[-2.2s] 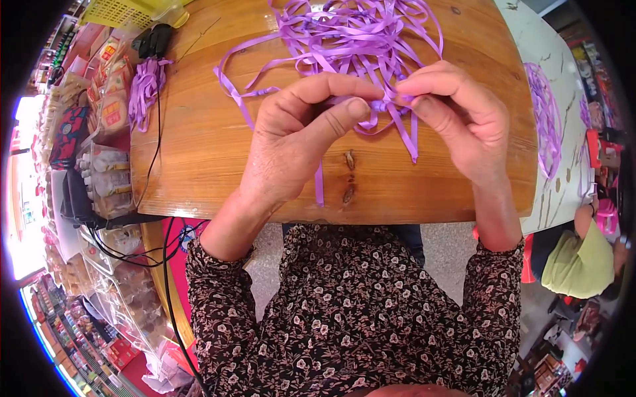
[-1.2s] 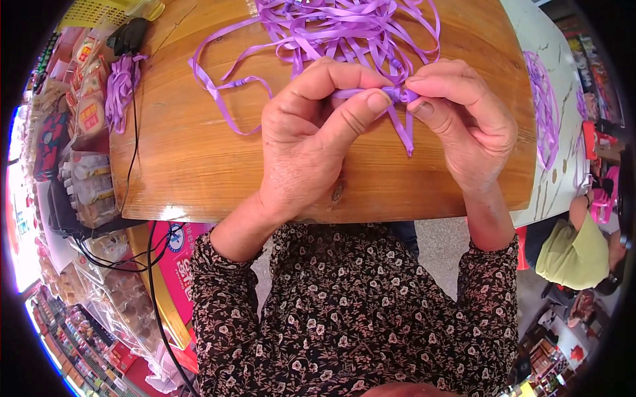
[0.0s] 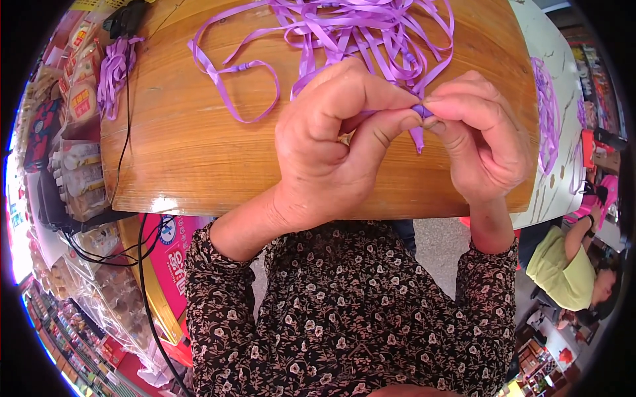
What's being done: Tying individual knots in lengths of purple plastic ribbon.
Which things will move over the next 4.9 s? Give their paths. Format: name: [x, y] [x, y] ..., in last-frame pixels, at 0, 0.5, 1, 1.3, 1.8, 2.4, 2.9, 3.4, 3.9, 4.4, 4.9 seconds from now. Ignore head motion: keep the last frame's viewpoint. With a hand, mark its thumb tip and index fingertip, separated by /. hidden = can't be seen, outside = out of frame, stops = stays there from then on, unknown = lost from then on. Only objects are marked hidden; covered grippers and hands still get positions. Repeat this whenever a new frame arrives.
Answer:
purple plastic ribbon: [420, 111] [413, 114] [411, 91] [434, 81] [552, 160] hidden hidden hidden hidden hidden hidden
purple plastic ribbon: hidden hidden hidden hidden hidden hidden [319, 43] outside [423, 2] [436, 77] [416, 73]
left hand: [393, 115]/[402, 101] [408, 121]/[404, 115] [389, 89]/[393, 85] [364, 72]/[370, 56] [352, 76]/[360, 66] [253, 23]/[264, 13] [218, 19]/[236, 5] [349, 23]/outside outside/[322, 1] [427, 65]/[429, 44] [406, 61]/[402, 61]
right hand: [429, 118]/[437, 101] [418, 127]/[425, 103] [407, 110]/[407, 62] [435, 96]/[437, 73] unknown

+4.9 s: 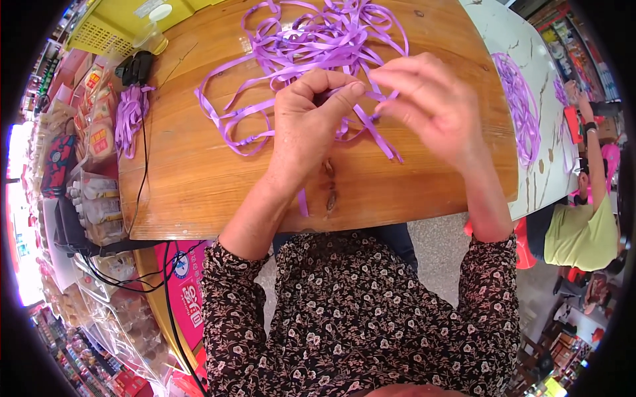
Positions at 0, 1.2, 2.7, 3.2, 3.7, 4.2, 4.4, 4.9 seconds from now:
purple plastic ribbon: [370, 95] [382, 106] [368, 105] [376, 114] [370, 100] [375, 101] [373, 101] [379, 102]
left hand: [361, 87]/[359, 88] [368, 96]/[366, 90] [366, 105]/[365, 104] [373, 116]/[371, 118] [372, 106]/[366, 104] [366, 100]/[368, 97] [365, 98]/[365, 98] [379, 105]/[376, 99]
right hand: [388, 100]/[381, 70] [395, 115]/[382, 108] [388, 108]/[375, 91] [390, 114]/[386, 94] [384, 106]/[380, 100] [386, 101]/[379, 91] [388, 102]/[382, 91] [392, 99]/[392, 97]

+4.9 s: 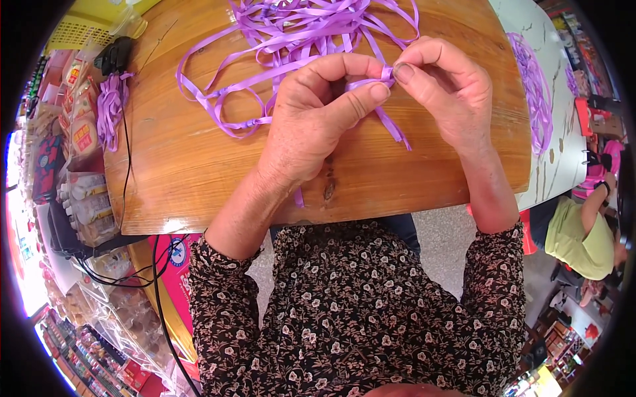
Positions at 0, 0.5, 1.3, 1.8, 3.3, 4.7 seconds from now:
purple plastic ribbon: [386, 76] [391, 75] [385, 82] [274, 94] [310, 127] [351, 131]
left hand: [386, 79]/[382, 72] [387, 84]/[386, 84] [377, 83]/[384, 89] [381, 89]/[380, 96] [212, 30]/outside [349, 69]/[368, 59]
right hand: [401, 73]/[401, 70] [404, 73]/[399, 67] [386, 92]/[375, 55] [402, 82]/[404, 69] [333, 150]/[316, 125] [391, 90]/[386, 66]

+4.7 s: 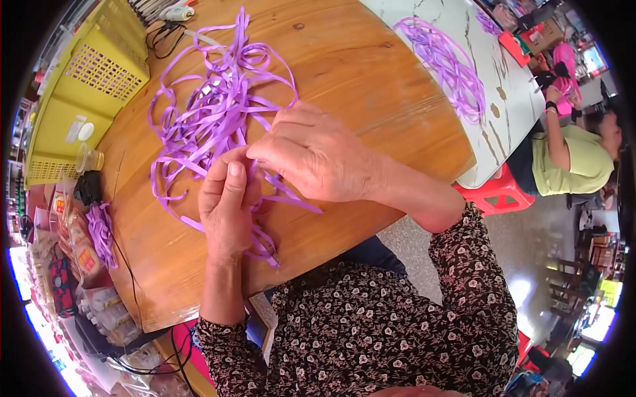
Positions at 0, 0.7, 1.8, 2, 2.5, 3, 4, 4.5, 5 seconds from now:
purple plastic ribbon: [256, 213] [249, 149] [253, 148] [256, 154] [257, 153] [263, 165] [243, 149] [254, 154] [249, 152]
left hand: [237, 168]/[249, 150] [240, 163]/[238, 157] [240, 157]/[240, 155] [247, 162]/[247, 157] [247, 161]/[247, 159] [250, 160]/[250, 159] [233, 160]/[228, 154] [245, 156]/[241, 155] [256, 164]/[253, 156]
right hand: [274, 167]/[256, 155] [280, 123]/[264, 109] [279, 146]/[268, 136] [272, 147]/[249, 131] [277, 150]/[260, 140] [281, 162]/[269, 156] [266, 153]/[245, 139] [274, 162]/[257, 161] [270, 154]/[250, 149]

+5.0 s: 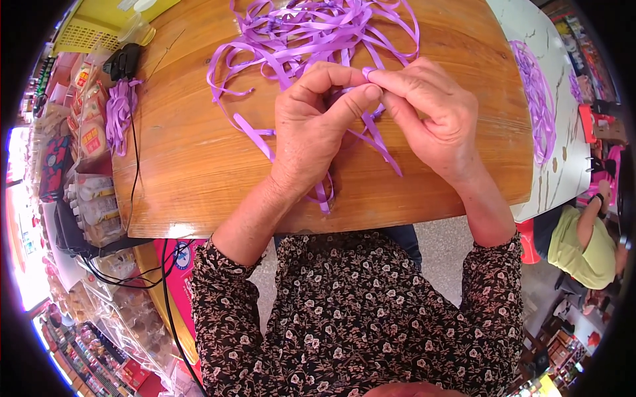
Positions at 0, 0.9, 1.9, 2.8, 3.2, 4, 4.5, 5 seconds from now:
purple plastic ribbon: [369, 75] [365, 104] [370, 90] [381, 93] [374, 83] [384, 94] [382, 89] [381, 86]
left hand: [371, 92]/[370, 81] [366, 102]/[363, 99] [372, 94]/[365, 91] [375, 98]/[375, 88] [364, 88]/[368, 80] [381, 104]/[380, 88] [374, 95]/[372, 85] [374, 94]/[371, 87]
right hand: [388, 89]/[375, 72] [391, 115]/[376, 89] [388, 97]/[384, 88] [396, 86]/[383, 81] [389, 94]/[381, 71] [402, 98]/[398, 88] [400, 93]/[397, 85] [398, 93]/[394, 81]

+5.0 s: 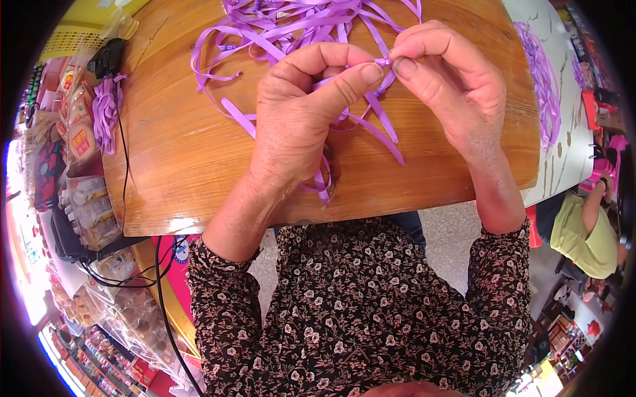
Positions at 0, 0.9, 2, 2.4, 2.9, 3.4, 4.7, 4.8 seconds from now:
purple plastic ribbon: [383, 63] [388, 61] [376, 21] [330, 52] [345, 93] [318, 30] [358, 86] [380, 82]
left hand: [374, 71]/[370, 63] [372, 71]/[368, 65] [280, 62]/[273, 52] [274, 75]/[278, 58] [342, 104]/[344, 92] [129, 122]/[127, 116] [149, 90]/[161, 75] [207, 74]/[214, 58]
right hand: [402, 69]/[396, 56] [394, 65]/[394, 43] [568, 40]/[567, 34] [509, 3]/outside [373, 104]/[368, 78] [529, 65]/[531, 56] [578, 90]/[574, 69] [566, 81]/[561, 51]

